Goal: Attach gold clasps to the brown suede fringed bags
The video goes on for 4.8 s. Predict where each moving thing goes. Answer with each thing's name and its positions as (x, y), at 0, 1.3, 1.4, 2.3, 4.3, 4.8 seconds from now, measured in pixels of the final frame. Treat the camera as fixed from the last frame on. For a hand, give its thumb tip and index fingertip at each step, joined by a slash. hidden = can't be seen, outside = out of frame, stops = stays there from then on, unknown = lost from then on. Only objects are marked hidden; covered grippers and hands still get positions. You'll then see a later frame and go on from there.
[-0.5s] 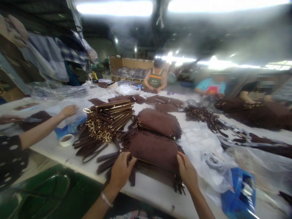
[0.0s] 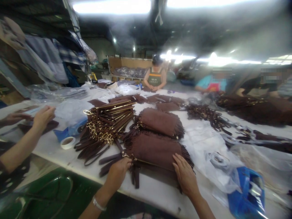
brown suede fringed bag: (155, 151) (160, 156) (160, 155) (159, 155) (157, 149) (154, 151)
left hand: (129, 164)/(132, 163) (132, 158)/(131, 162) (133, 159)/(132, 164) (135, 168)/(136, 161) (143, 156)/(137, 163) (146, 161)/(144, 154)
right hand: (175, 166)/(174, 157) (199, 180)/(193, 170) (192, 182)/(185, 171) (138, 175)/(137, 182) (233, 183)/(227, 175) (194, 185)/(186, 178)

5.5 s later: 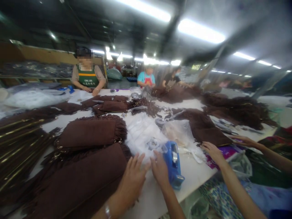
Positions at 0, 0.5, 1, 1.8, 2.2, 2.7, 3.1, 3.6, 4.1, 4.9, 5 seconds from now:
small clear plastic sleeve: (153, 159) (157, 166) (160, 169) (162, 176) (161, 179) (156, 177) (132, 193) outside outside outside outside
left hand: (141, 173)/(150, 161) (145, 151)/(149, 144) (160, 186)/(165, 177) (159, 179)/(159, 182) (157, 171)/(156, 178) (155, 170)/(150, 178) (132, 189)/(133, 196) outside outside outside outside
right hand: (153, 157)/(153, 150) (162, 176)/(158, 178) (165, 187)/(161, 179) (166, 185)/(168, 177) (165, 191)/(165, 179) (159, 181)/(159, 177) (133, 195)/(138, 205) outside outside outside outside

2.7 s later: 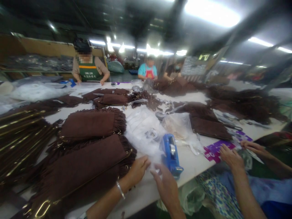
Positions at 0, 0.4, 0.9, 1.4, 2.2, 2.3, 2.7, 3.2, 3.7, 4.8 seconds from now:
small clear plastic sleeve: (152, 167) (128, 180) outside outside outside outside outside outside outside outside
left hand: (151, 161)/(146, 167) (127, 177)/(128, 182) outside outside outside outside outside outside outside outside
right hand: (154, 171)/(155, 168) (128, 182)/(133, 191) outside outside outside outside unknown

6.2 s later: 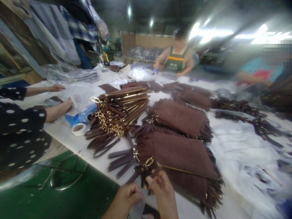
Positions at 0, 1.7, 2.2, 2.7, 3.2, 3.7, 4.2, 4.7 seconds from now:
small clear plastic sleeve: (139, 204) hidden (143, 186) (140, 187) (140, 190) stops
right hand: (149, 176)/(152, 174) (151, 176)/(155, 183) (150, 177)/(152, 182) (156, 177)/(155, 179) (153, 173)/(153, 178) stops

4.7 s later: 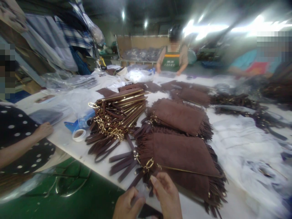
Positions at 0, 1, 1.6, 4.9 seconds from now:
small clear plastic sleeve: (142, 193) (155, 188) (158, 185) hidden
left hand: (144, 197)/(140, 205) (152, 183)/(159, 189) (154, 176)/(158, 175) unknown
right hand: (152, 176)/(155, 182) (160, 185)/(159, 191) (163, 176)/(162, 184) outside

